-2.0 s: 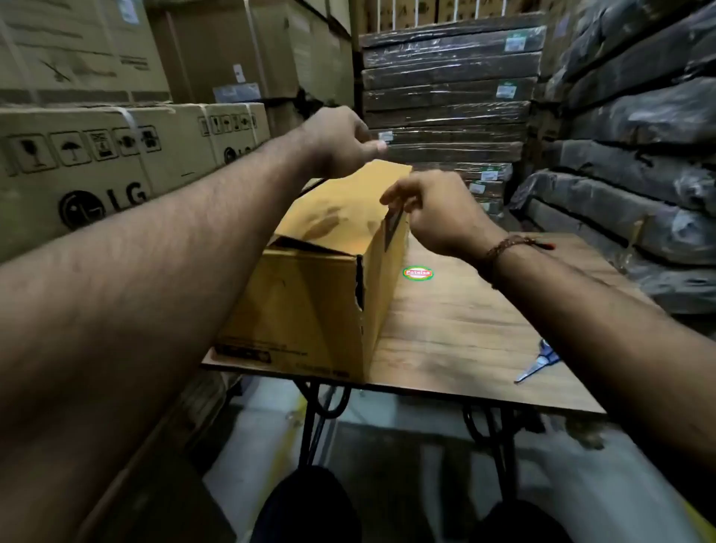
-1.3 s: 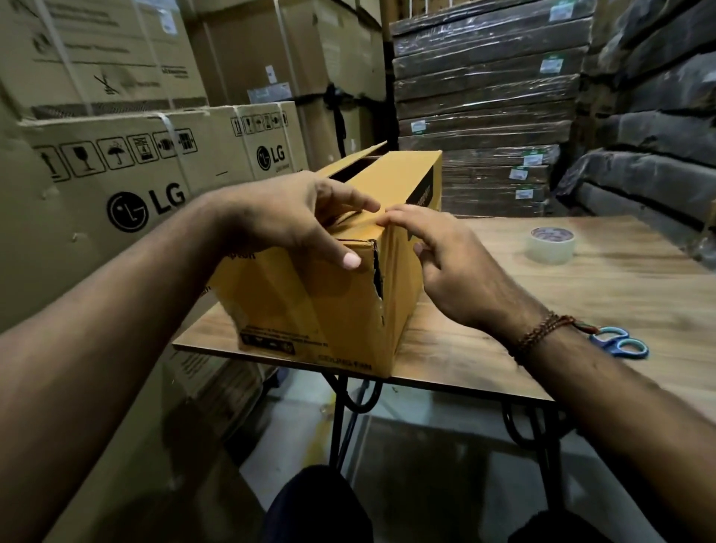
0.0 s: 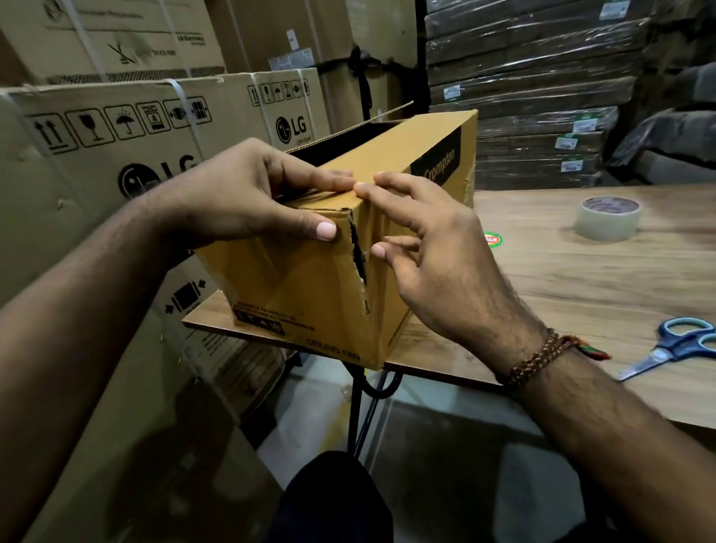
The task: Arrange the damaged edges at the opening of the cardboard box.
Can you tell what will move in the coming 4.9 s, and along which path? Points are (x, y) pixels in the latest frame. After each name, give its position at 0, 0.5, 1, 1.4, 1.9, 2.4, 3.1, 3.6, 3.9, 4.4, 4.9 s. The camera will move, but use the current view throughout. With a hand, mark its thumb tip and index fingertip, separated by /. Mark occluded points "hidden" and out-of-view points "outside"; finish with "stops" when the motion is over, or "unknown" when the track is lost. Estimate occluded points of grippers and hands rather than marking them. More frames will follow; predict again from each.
left hand: (323, 231)/(352, 184) (334, 239)/(357, 184) (338, 240)/(358, 185) (336, 240)/(359, 186) (335, 239)/(357, 182) (337, 240)/(357, 182) (339, 238)/(358, 180) (339, 239)/(357, 181) (341, 240)/(358, 184) (339, 241)/(356, 184) (355, 238)/(358, 184)
right hand: (383, 243)/(363, 181) (367, 248)/(362, 184) (375, 238)/(363, 179) (359, 232)/(362, 180) (372, 274)/(366, 235) (365, 316)/(368, 273) (356, 336)/(367, 281) (361, 342)/(370, 290) (372, 346)/(370, 308) (373, 326)/(383, 273) (365, 316)/(365, 267)

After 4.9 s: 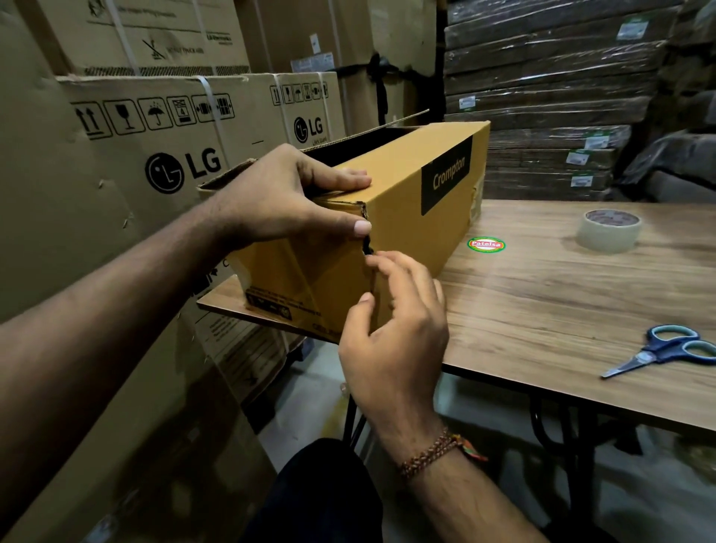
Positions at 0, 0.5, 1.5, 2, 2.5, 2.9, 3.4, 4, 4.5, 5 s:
left hand: (365, 227)/(370, 181) (367, 222)/(371, 180) (366, 208)/(364, 183) (368, 206)/(363, 183) (367, 208)/(361, 185) (354, 163)/(359, 196) (352, 163)/(361, 191) (353, 156)/(347, 211) (355, 164)/(360, 196) (361, 170)/(356, 204)
right hand: (370, 299)/(372, 256) (367, 289)/(379, 236) (355, 316)/(364, 265) (353, 328)/(366, 283) (353, 342)/(363, 295) (358, 284)/(373, 234) (367, 202)/(376, 219) (359, 213)/(374, 189) (360, 267)/(391, 196) (362, 293)/(396, 243)

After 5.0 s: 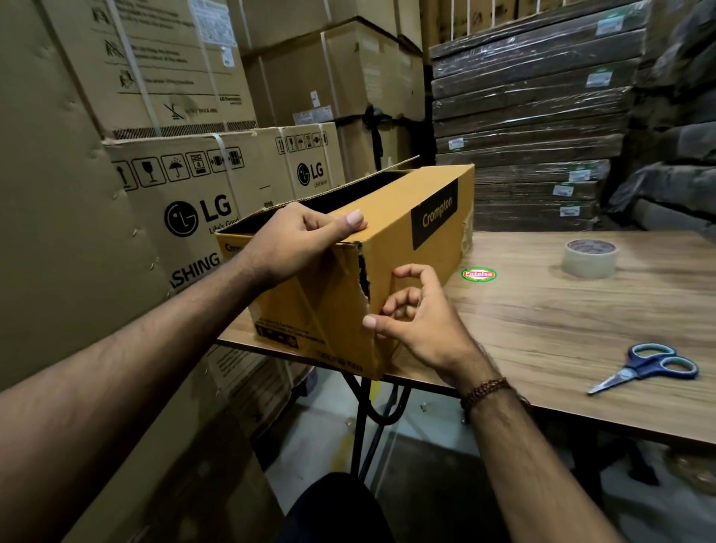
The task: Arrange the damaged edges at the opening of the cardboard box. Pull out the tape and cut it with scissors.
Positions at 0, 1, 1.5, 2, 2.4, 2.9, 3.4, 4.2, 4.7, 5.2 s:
yellow Crompton cardboard box: (357, 265) (356, 267) (348, 261) (338, 257) stops
roll of clear tape: (588, 257) (588, 257) (588, 257) (588, 257) (575, 252) (561, 247) (560, 267) (566, 289) (573, 298) (587, 321)
left hand: (360, 216)/(357, 243) (365, 269)/(364, 219) (369, 194)/(365, 205) (514, 210)/(521, 198) (524, 223)/(536, 213) (512, 214)/(523, 203) (542, 244)/(539, 252) (544, 253)/(536, 260) (540, 251)/(531, 260) (550, 228)/(542, 233)
right hand: (365, 322)/(393, 276) (364, 300)/(373, 277) (396, 291)/(398, 284) (516, 269)/(508, 272) (581, 264)/(580, 251) (564, 259)/(560, 256) (561, 281)/(558, 271) (568, 300)/(567, 289) (569, 287)/(563, 285) (573, 275)/(591, 307)

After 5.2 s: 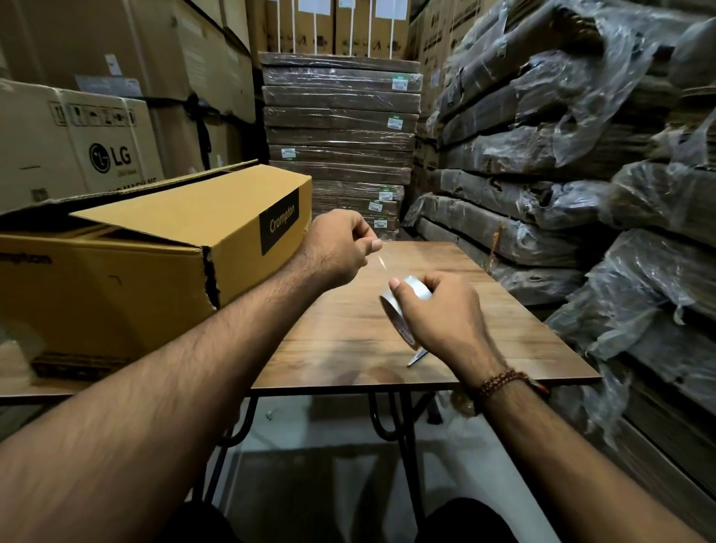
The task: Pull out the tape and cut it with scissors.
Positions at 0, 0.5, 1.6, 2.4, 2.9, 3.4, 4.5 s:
roll of clear tape: (407, 310) (426, 382) (403, 428) (407, 436) (419, 434) (439, 391) (404, 333)
blue-handled scissors: (421, 354) (421, 354) (421, 354) (438, 338) (449, 343) (481, 306) (477, 283)
left hand: (380, 238)/(375, 242) (405, 285)/(397, 286) (414, 364)/(408, 359) (416, 371)/(409, 365) (426, 347)/(421, 350) (442, 297)/(434, 301) (416, 257)/(413, 257)
right hand: (397, 276)/(409, 299) (413, 325)/(443, 374) (404, 423)/(410, 434) (460, 335)/(436, 324) (460, 345)/(465, 337) (473, 326)/(449, 333) (473, 299)/(464, 299)

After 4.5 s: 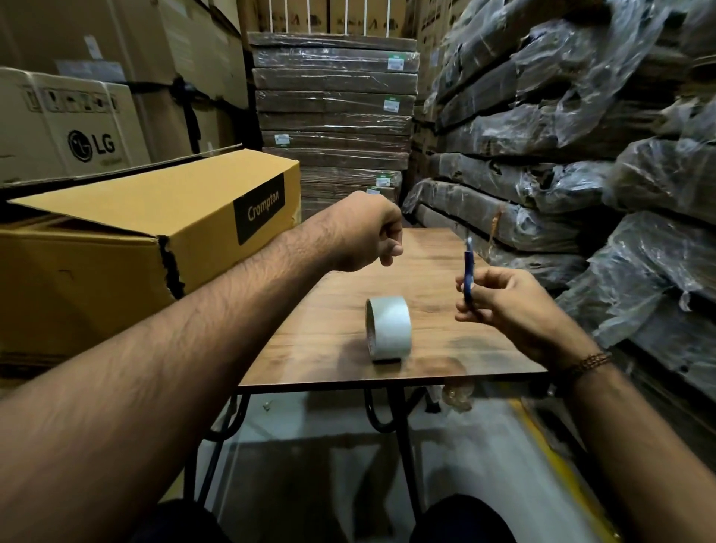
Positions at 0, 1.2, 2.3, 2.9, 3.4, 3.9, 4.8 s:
roll of clear tape: (388, 327) (384, 318) (375, 323) (369, 317) (362, 310) (359, 305) (351, 313)
blue-handled scissors: (469, 272) (439, 311) (426, 307) (419, 302) (408, 299) (401, 295) (398, 297)
left hand: (402, 244)/(399, 244) (405, 237)/(401, 237) (399, 243)/(394, 242) (396, 236)/(392, 236) (389, 235)/(386, 235) (388, 235)/(387, 233) (385, 232)/(381, 234)
right hand: (465, 289)/(456, 289) (456, 340)/(461, 325) (447, 320)/(455, 322) (438, 317)/(448, 319) (420, 316)/(438, 315) (412, 311)/(435, 312) (413, 312)/(427, 312)

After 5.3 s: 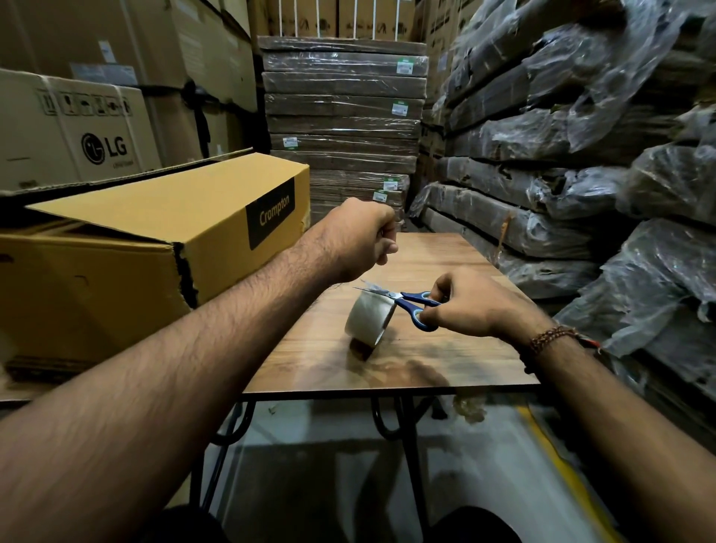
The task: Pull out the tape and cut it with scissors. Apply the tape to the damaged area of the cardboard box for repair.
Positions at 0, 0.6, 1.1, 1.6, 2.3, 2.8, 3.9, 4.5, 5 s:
blue-handled scissors: (406, 301) (406, 304) (420, 271) (439, 318) (441, 328) (444, 339) stops
short strip of clear tape: hidden (386, 240) (365, 225) (369, 223) (336, 221) (218, 253) (190, 279) (180, 273) (177, 274)
left hand: (395, 239)/(392, 240) (394, 208)/(390, 212) (364, 197)/(359, 204) (373, 203)/(355, 200) (345, 198)/(324, 197) (215, 230)/(199, 217) (200, 250)/(185, 223) (190, 241)/(179, 224) (182, 247)/(167, 233)
right hand: (419, 318)/(439, 317) (422, 318)/(433, 318) (422, 287)/(430, 292) (457, 319)/(468, 317) (382, 204)/(340, 233) (215, 275)/(213, 277) (189, 297)/(193, 309) (181, 296)/(177, 308) (176, 291)/(175, 308)

